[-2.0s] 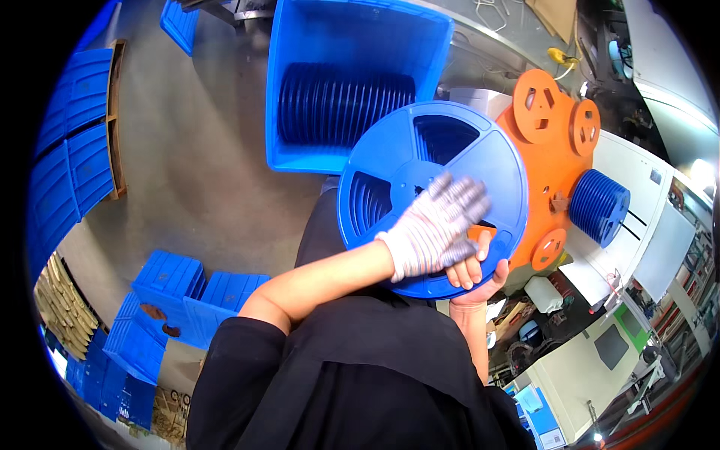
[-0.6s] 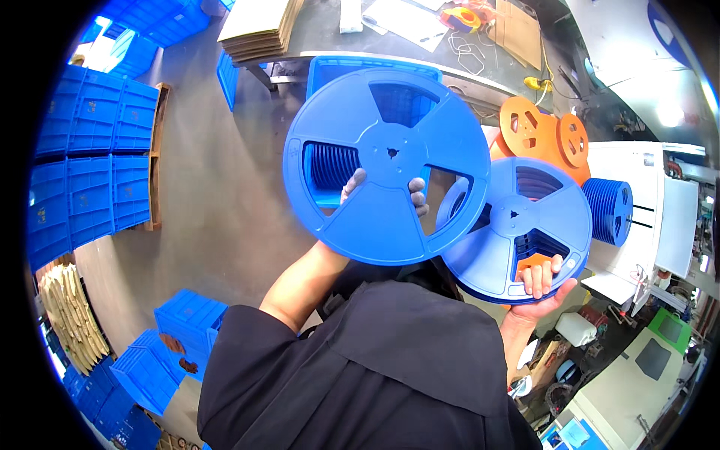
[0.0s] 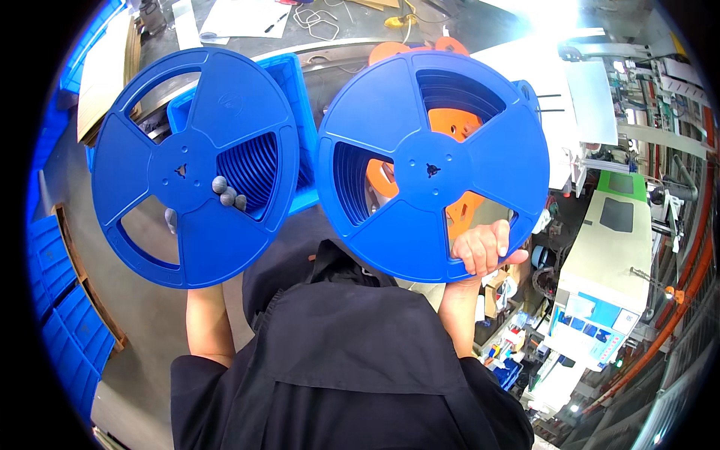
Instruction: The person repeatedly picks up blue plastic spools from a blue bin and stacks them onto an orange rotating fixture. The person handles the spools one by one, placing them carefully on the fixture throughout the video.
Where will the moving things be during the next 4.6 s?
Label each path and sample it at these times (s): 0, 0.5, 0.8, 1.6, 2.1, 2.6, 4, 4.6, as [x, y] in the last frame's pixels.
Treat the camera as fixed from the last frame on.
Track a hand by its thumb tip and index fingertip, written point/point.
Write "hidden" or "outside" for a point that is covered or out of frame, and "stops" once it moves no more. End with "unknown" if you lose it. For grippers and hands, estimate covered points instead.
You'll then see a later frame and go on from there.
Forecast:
stack of blue plastic spools: [433, 169] [446, 174] [450, 175] [419, 215] [412, 202] [399, 193] [436, 186] [436, 193]
blue plastic spool: [191, 169] [206, 160] [222, 153] [273, 161] hidden hidden hidden hidden
blue plastic spool: hidden hidden hidden hidden hidden hidden [223, 144] [237, 149]
left hand: [171, 211]/[216, 182] [181, 196]/[229, 170] [204, 184]/[252, 157] [269, 159]/[284, 162] [323, 167]/[317, 142] [306, 166]/[296, 146] [201, 173]/[250, 141] [236, 153]/[262, 150]
right hand: [527, 252]/[504, 251] [541, 284]/[516, 283] [544, 287]/[520, 285] [502, 262]/[478, 260] [497, 260]/[469, 257] [490, 253]/[457, 249] [517, 265]/[501, 257] [517, 261]/[501, 247]

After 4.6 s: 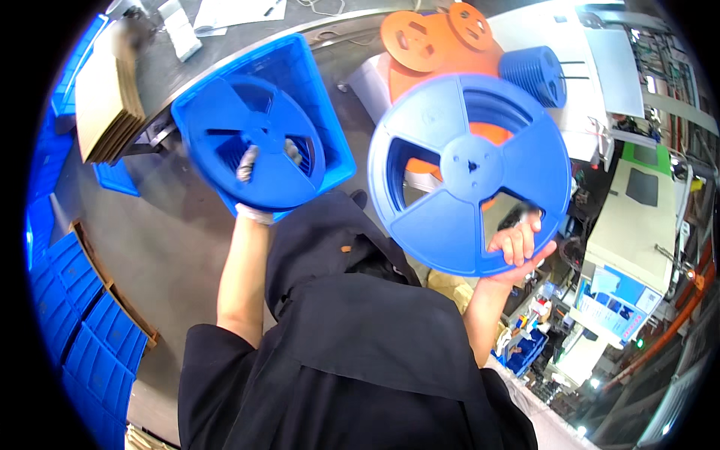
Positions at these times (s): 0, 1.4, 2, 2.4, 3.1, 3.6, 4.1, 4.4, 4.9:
stack of blue plastic spools: [470, 172] [444, 158] [441, 173] [416, 187] [404, 206] [436, 173] [464, 168] [476, 150] [485, 164]
blue plastic spool: hidden hidden [282, 139] [268, 125] [309, 124] hidden hidden hidden hidden
left hand: [254, 146]/[281, 138] [379, 164]/[362, 135] [257, 165]/[309, 146] [254, 135]/[294, 124] [308, 126]/[319, 129] [332, 136]/[317, 119] [347, 119]/[329, 101] [429, 167]/[409, 134] [280, 157]/[333, 144]
right hand: [553, 243]/[538, 229] [523, 211]/[484, 193] [497, 182]/[470, 167] [476, 194]/[453, 183] [453, 217]/[433, 212] [513, 221]/[492, 208] [540, 220]/[524, 204] [543, 215]/[508, 176] [537, 215]/[526, 192]

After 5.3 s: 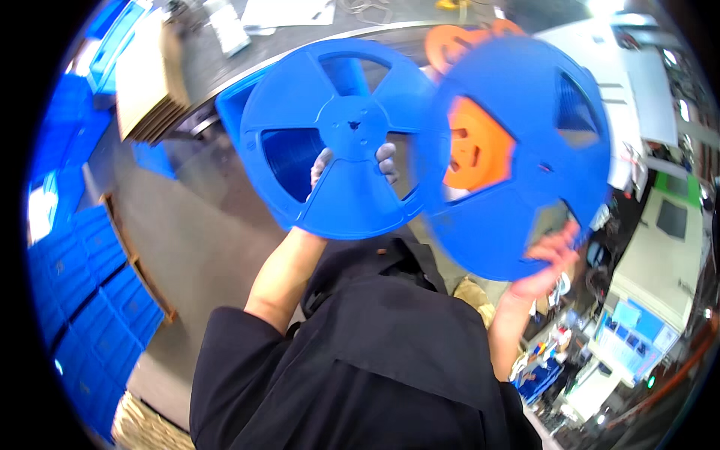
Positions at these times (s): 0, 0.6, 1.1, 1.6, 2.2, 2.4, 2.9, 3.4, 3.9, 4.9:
stack of blue plastic spools: [518, 160] [406, 176] [402, 183] [378, 156] [371, 148] [358, 159] [268, 222] [277, 245] [283, 191] hidden
blue plastic spool: [343, 136] [400, 181] [399, 187] [377, 163] [357, 151] [356, 163] [262, 228] [267, 251] [272, 201] hidden
left hand: [332, 154]/[387, 148] [392, 210]/[434, 204] [378, 208]/[426, 209] [355, 167]/[402, 163] [391, 179]/[409, 155] [353, 184]/[391, 171] [279, 235]/[296, 227] [294, 249]/[294, 243] [289, 211]/[269, 198] [294, 189]/[278, 180]
right hand: [573, 252]/[567, 221] [462, 190]/[515, 156] [482, 149]/[505, 119] [469, 180]/[471, 166] [348, 257]/[327, 225] [353, 265]/[328, 244] [369, 181]/[370, 172] [281, 191]/[271, 190] [306, 181]/[298, 177] [362, 178]/[372, 157]

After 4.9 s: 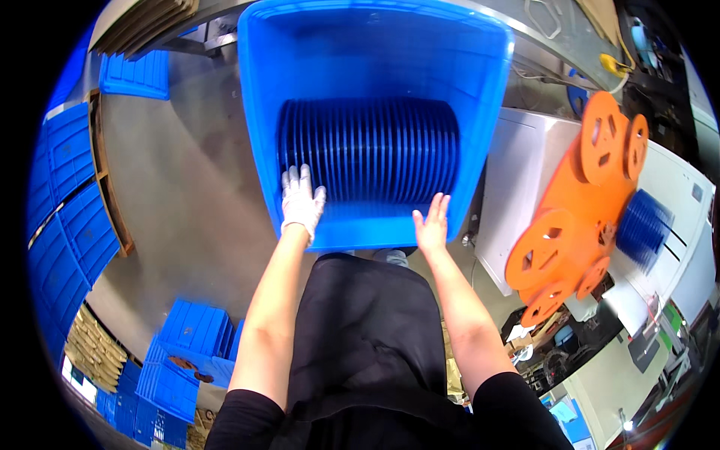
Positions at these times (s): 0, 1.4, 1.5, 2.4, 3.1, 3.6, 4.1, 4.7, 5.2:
stack of blue plastic spools: hidden [664, 254] [664, 254] [655, 248] [637, 330] [528, 412] [547, 397] [550, 418] [575, 445]
left hand: [320, 191]/[302, 167] [511, 243]/[501, 227] [501, 241]/[488, 225] [463, 265]/[454, 247] [486, 253]/[477, 217] [543, 449]/[590, 431] [276, 237]/[264, 206] [448, 309]/[491, 288] [436, 401]/[507, 375]
right hand: [415, 214]/[441, 194] [618, 267]/[634, 275] [631, 267]/[647, 276] [626, 247]/[628, 244] [625, 367]/[622, 361] [573, 437]/[563, 432] outside/[581, 438] outside [602, 432]/[587, 436]

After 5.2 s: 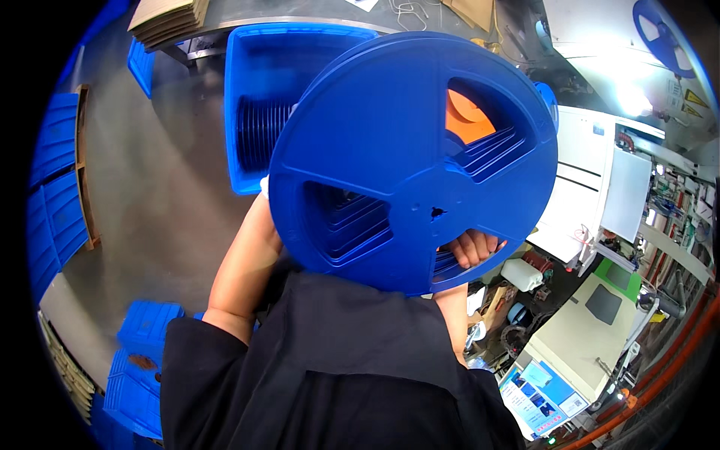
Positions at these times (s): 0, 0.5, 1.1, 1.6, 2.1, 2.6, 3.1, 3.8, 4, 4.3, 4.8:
stack of blue plastic spools: [416, 169] [426, 171] [417, 169] [418, 181] [383, 186] [351, 173] [261, 124] [264, 126] [264, 127] [305, 152] [339, 175]
blue plastic spool: hidden hidden hidden hidden [248, 154] [216, 180] [202, 211] [243, 128] [240, 128] hidden hidden
left hand: [298, 120]/[333, 120] [334, 108]/[353, 119] [314, 127]/[334, 133] [322, 163]/[313, 143] [252, 178]/[286, 167] [192, 208]/[236, 183] [212, 218]/[220, 209] [239, 129]/[237, 132] [222, 134]/[235, 138] [246, 130]/[235, 120] [264, 139]/[249, 128]
right hand: [500, 232]/[493, 250] [497, 219]/[495, 232] [502, 224]/[496, 233] [461, 234]/[438, 224] [421, 212]/[404, 200] [403, 178]/[388, 178] [279, 124]/[275, 128] [279, 126]/[278, 133] [284, 138]/[280, 145] [353, 172]/[343, 178] [386, 204]/[375, 205]

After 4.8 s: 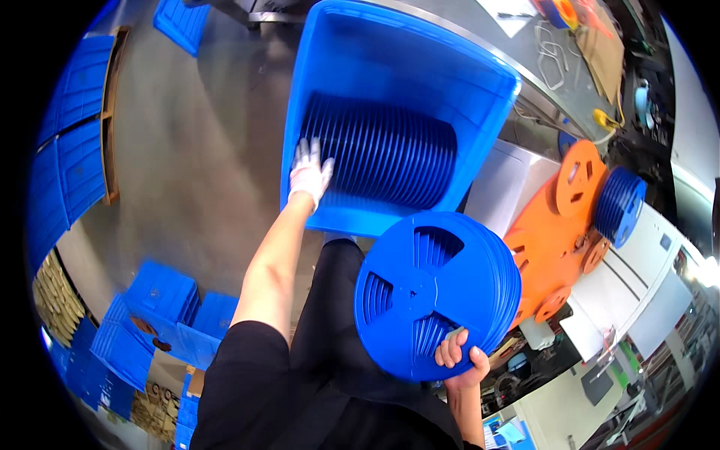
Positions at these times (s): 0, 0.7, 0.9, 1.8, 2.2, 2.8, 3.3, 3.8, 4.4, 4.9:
stack of blue plastic spools: [434, 295] [470, 349] [486, 369] [524, 408] [512, 395] [528, 389] [545, 391] [555, 369] [515, 345] [525, 348]
blue plastic spool: hidden hidden hidden [494, 366] [462, 391] [409, 424] [421, 432] [416, 288] [448, 139] hidden
left hand: [331, 161]/[314, 139] [500, 362]/[525, 330] [430, 284]/[427, 256] [475, 395]/[484, 341] [420, 419]/[468, 386] outside/[418, 414] outside/[435, 412] [406, 302]/[445, 279] [448, 143]/[457, 154] [467, 218]/[464, 197]
right hand: [476, 351]/[462, 342] [515, 404]/[497, 397] [519, 419]/[504, 410] [504, 438]/[500, 409] [521, 427]/[514, 416] [526, 445]/[519, 441] [537, 443]/[530, 441] [557, 424]/[550, 420] [540, 394]/[528, 390] [544, 399]/[534, 395]

